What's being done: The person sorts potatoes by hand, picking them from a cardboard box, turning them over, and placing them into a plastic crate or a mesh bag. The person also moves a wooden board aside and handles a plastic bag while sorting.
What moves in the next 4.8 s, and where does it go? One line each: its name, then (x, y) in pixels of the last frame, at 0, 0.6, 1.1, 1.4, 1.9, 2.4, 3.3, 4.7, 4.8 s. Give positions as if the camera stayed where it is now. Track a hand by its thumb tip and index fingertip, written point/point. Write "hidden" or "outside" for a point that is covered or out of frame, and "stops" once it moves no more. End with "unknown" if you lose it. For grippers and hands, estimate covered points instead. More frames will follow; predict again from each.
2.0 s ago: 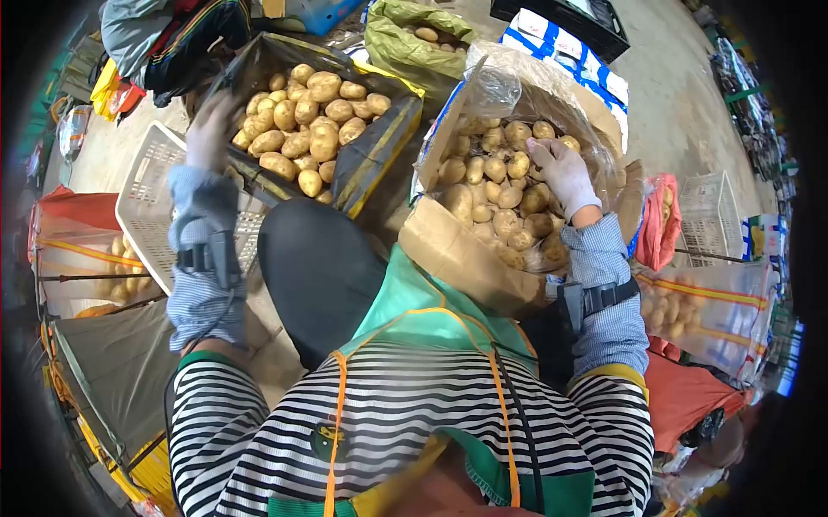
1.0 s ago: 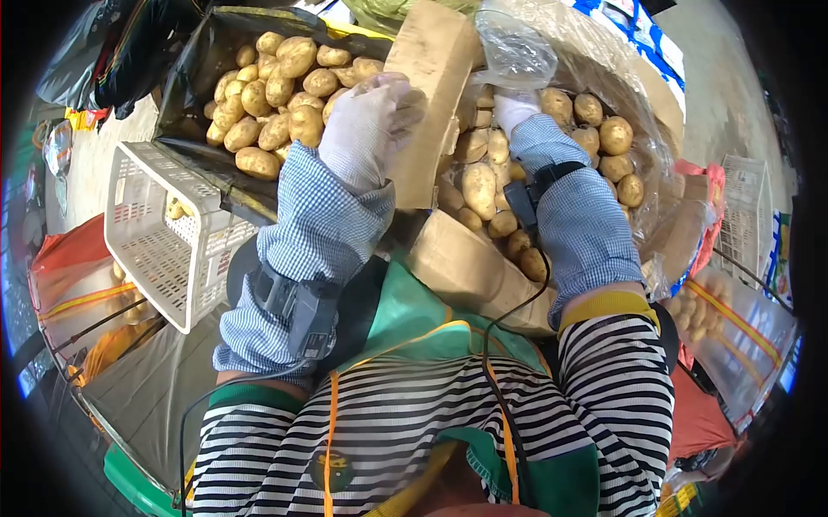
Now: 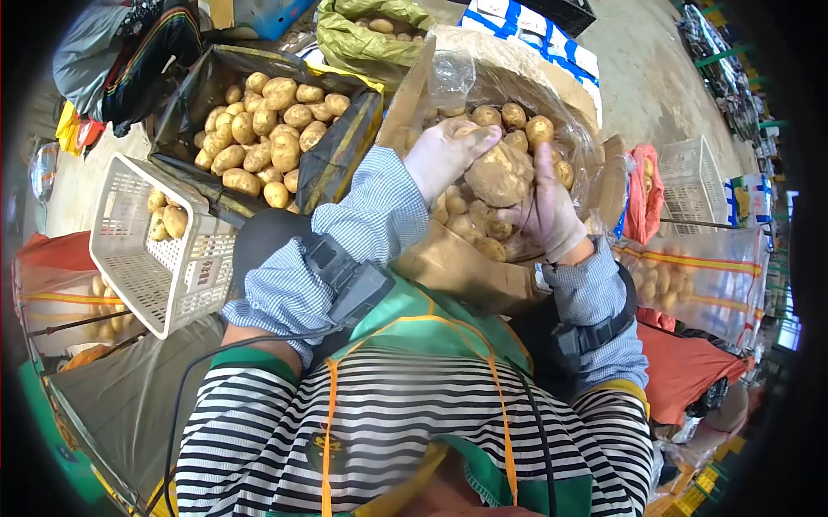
large muddy potato: (498, 173) (535, 164) (539, 137) (532, 138) (535, 142) (538, 150) (779, 280) hidden hidden
left hand: (472, 159)/(506, 139) (554, 158)/(526, 134) (545, 131)/(525, 87) (525, 124)/(523, 107) (514, 114)/(505, 102) (551, 151)/(525, 112) (460, 87)/(457, 87) (485, 117)/(489, 114) (491, 124)/(492, 118)
right hand: (515, 183)/(487, 161) (562, 174)/(557, 152) (574, 137)/(584, 128) (563, 144)/(540, 131) (554, 152)/(568, 119) (539, 164)/(544, 129) (788, 267)/(780, 243) (533, 150)/(490, 156) (532, 148)/(489, 158)

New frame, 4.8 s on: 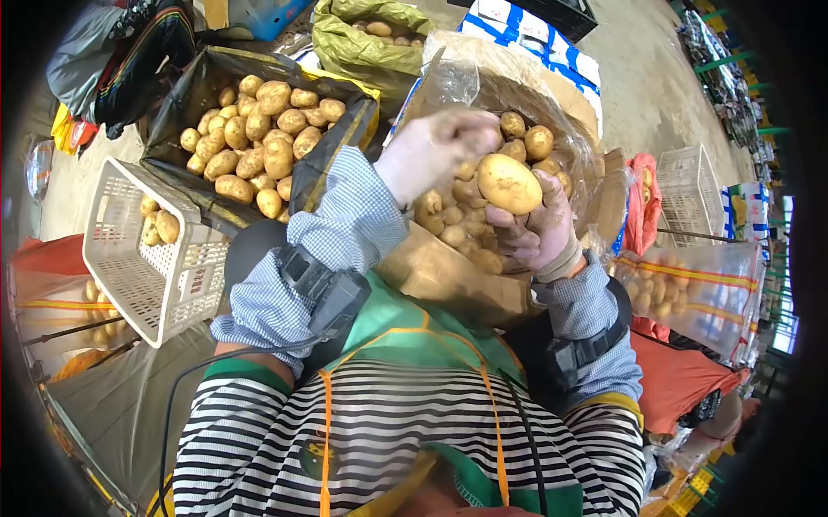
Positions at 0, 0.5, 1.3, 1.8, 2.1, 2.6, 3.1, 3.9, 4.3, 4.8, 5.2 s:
smooth yellow oval potato: (508, 184) (439, 94) (412, 90) (475, 186) (496, 173) (353, 80) (274, 81) hidden hidden hidden hidden
oblong dirt-patched potato: hidden hidden hidden (540, 175) (545, 160) (545, 165) (520, 168) (493, 164) (492, 172) (486, 184) (496, 183)
left hand: (492, 144)/(494, 135) (409, 67)/(449, 75) (400, 86)/(423, 69) (464, 225)/(472, 151) (478, 208)/(479, 140) (331, 73)/(381, 79) (252, 77)/(270, 72) (475, 140)/(473, 153) (472, 137)/(463, 138) (481, 137)/(466, 154) (488, 157)/(482, 144)
right hand: (534, 168)/(489, 179) (494, 153)/(492, 163) (471, 170)/(483, 152) (582, 163)/(525, 139) (581, 149)/(524, 126) (576, 155)/(529, 148) (547, 153)/(512, 149) (498, 190)/(505, 143) (498, 201)/(499, 159) (486, 212)/(493, 173) (492, 207)/(492, 174)

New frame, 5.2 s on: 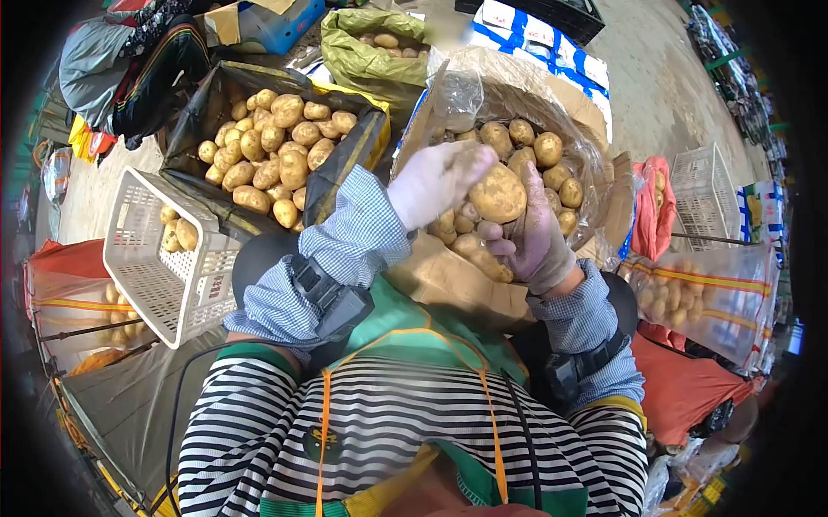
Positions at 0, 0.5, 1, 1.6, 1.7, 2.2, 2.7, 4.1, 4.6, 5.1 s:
oblong dirt-patched potato: (497, 193) (488, 190) (487, 186) (464, 151) (366, 111) hidden hidden hidden hidden hidden
medium tan potato: hidden hidden hidden hidden hidden hidden hidden (539, 206) (526, 214) (504, 218)
left hand: (486, 168)/(482, 155) (479, 159)/(473, 149) (492, 187)/(493, 166) (430, 127)/(466, 162) (325, 106)/(374, 107) (396, 123)/(412, 129) (459, 179)/(461, 180) (534, 179)/(526, 180) (540, 239)/(527, 188) (515, 197)/(504, 177)
right hand: (493, 217)/(496, 183) (504, 189)/(486, 185) (513, 181)/(511, 170) (537, 164)/(512, 171) (535, 165)/(517, 168) (482, 215)/(476, 213) (478, 259)/(490, 238) (570, 203)/(526, 210) (522, 238)/(522, 197) (493, 220)/(497, 187)

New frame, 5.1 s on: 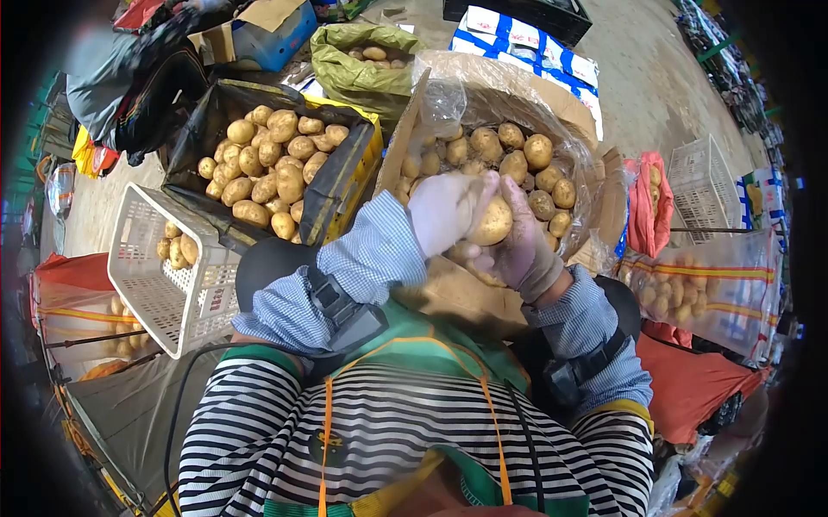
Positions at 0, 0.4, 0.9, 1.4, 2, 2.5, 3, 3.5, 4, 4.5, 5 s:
medium tan potato: (488, 220) (488, 207) (492, 196) (342, 131) hidden hidden hidden hidden hidden hidden hidden
large yellow oval potato: hidden hidden hidden hidden hidden hidden (471, 212) (519, 207) (519, 190) (507, 189) (485, 206)
left hand: (496, 197)/(486, 178) (490, 207)/(498, 178) (479, 188)/(483, 204) (309, 120)/(345, 115) (410, 152)/(420, 130) (397, 154)/(408, 132) (449, 200)/(465, 171) (499, 189)/(498, 172) (512, 220)/(495, 130) (483, 191)/(486, 145) (468, 174)/(467, 181)
right hand: (477, 222)/(482, 190) (497, 205)/(479, 211) (474, 205)/(496, 170) (528, 168)/(504, 171) (477, 243)/(489, 233) (461, 240)/(481, 227) (464, 259)/(479, 173) (518, 206)/(536, 171) (548, 192)/(538, 160) (505, 217)/(532, 151) (530, 167)/(474, 186)

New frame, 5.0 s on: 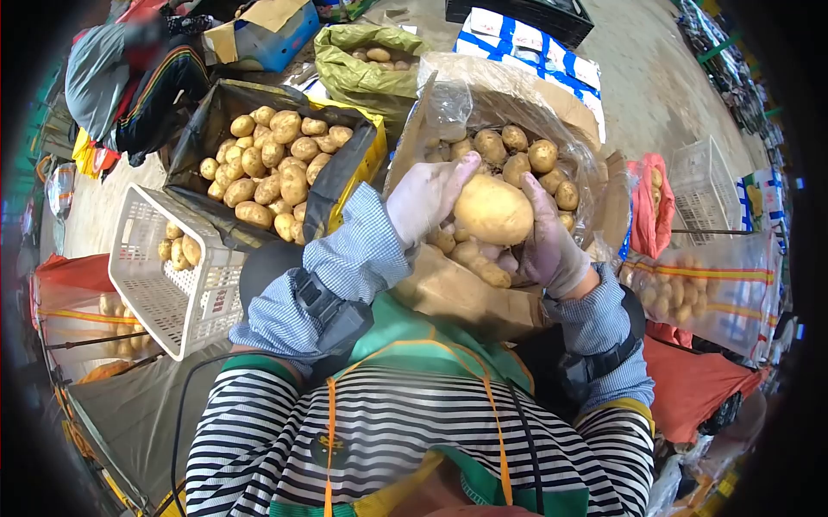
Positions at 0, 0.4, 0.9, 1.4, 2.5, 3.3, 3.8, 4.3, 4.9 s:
large yellow oval potato: (493, 209) (492, 192) (238, 107) hidden hidden hidden hidden hidden hidden
round brownish potato: hidden hidden hidden hidden (532, 187) (517, 187) (347, 122) hidden hidden
left hand: (477, 178)/(475, 185) (479, 177)/(482, 162) (223, 110)/(242, 99) (391, 120)/(411, 119) (525, 205)/(522, 144) (495, 221)/(512, 141) (325, 107)/(353, 110) (331, 102)/(361, 102) (383, 121)/(400, 112)
right hand: (537, 172)/(483, 189) (526, 182)/(502, 189) (509, 199)/(498, 190) (476, 271)/(482, 266) (533, 230)/(557, 159) (536, 210)/(537, 158) (544, 169)/(525, 171) (489, 214)/(489, 216) (484, 242)/(476, 223)

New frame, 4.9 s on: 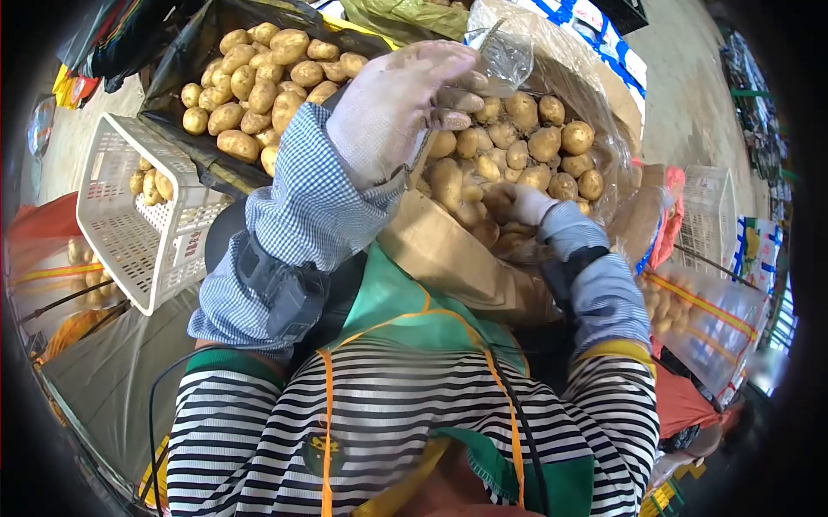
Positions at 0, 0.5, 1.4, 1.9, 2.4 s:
oval tan potato: hidden (559, 219) (558, 209) (548, 167) hidden
left hand: (456, 66)/(474, 60) (536, 235)/(565, 177) (564, 170)/(554, 167) (549, 186)/(559, 146) (454, 113)/(482, 100)
right hand: (500, 214)/(493, 191) (601, 219)/(538, 206) (578, 216)/(563, 190) (564, 221)/(572, 183) (484, 224)/(482, 212)

